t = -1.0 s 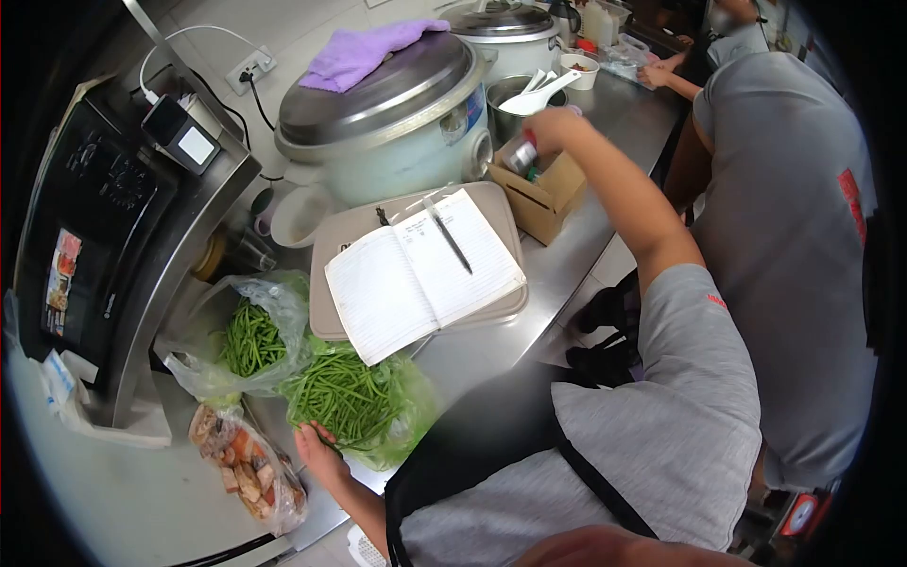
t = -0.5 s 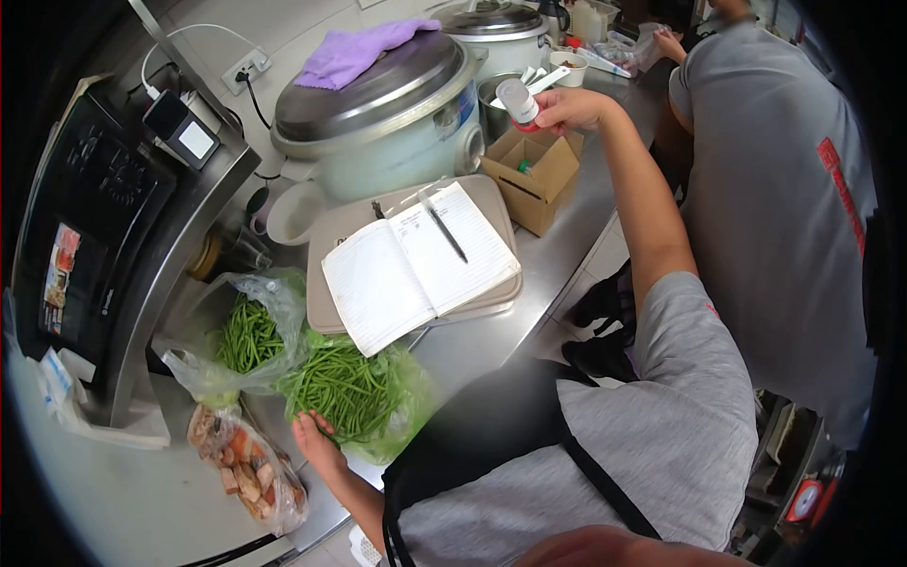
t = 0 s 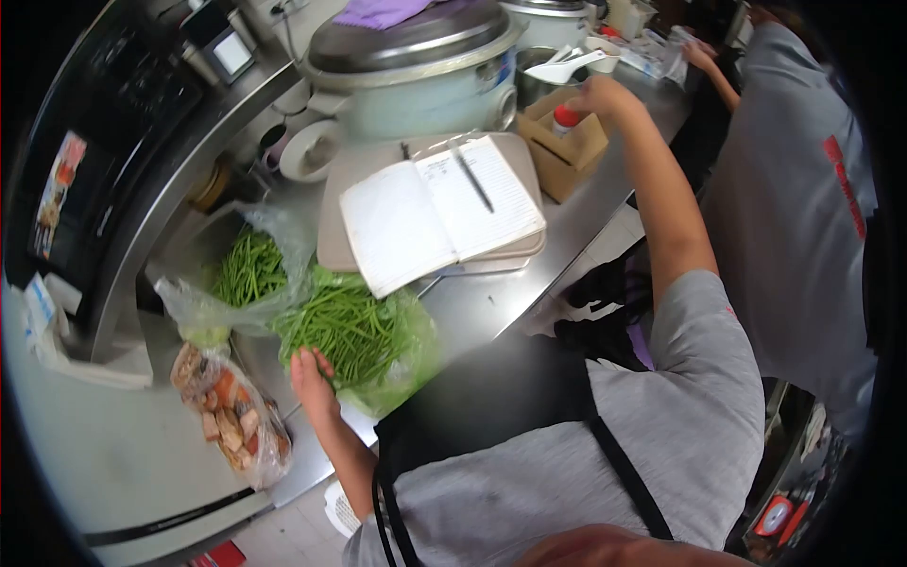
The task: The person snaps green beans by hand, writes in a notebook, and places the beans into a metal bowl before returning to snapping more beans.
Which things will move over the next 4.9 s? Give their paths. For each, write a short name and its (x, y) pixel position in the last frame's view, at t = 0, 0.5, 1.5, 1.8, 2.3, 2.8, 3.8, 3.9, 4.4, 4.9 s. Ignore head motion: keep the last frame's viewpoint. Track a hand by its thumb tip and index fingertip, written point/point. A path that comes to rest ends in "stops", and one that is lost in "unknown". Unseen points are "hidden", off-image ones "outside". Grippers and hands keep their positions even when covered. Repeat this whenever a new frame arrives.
small bunch of green beans: hidden (331, 332) (295, 348) (288, 359) (292, 360) (262, 354) hidden hidden hidden hidden
small bunch of green beans: hidden hidden hidden hidden hidden hidden (322, 329) (323, 330) (299, 331) (288, 329)
left hand: (304, 349)/(312, 350) (330, 329)/(340, 339) (269, 333)/(279, 333) (260, 344)/(268, 344) (252, 347)/(260, 347) (270, 350)/(274, 348) (325, 334)/(324, 320) (327, 336)/(326, 321) (291, 319)/(294, 315) (262, 334)/(266, 329)
right hand: (571, 106)/(586, 96) (359, 318)/(353, 302) (325, 363)/(331, 359) (333, 335)/(343, 337) (314, 332)/(319, 340) (340, 359)/(336, 347) (365, 338)/(375, 331) (357, 332)/(365, 327) (319, 329)/(325, 329) (321, 320)/(334, 328)

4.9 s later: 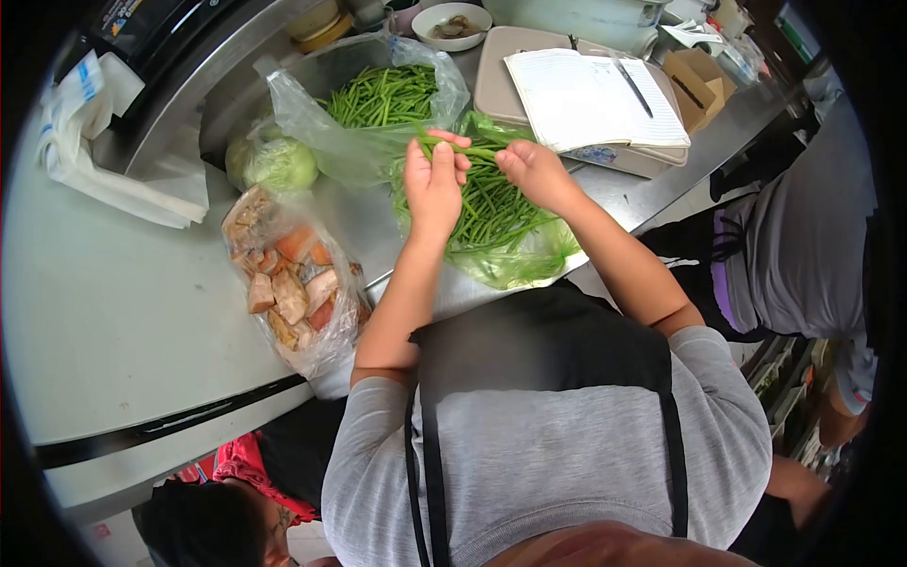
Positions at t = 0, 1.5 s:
small bunch of green beans: (462, 149) (480, 155)
left hand: (441, 139)/(447, 136) (489, 166)/(481, 163)
right hand: (498, 153)/(504, 168) (511, 152)/(515, 149)

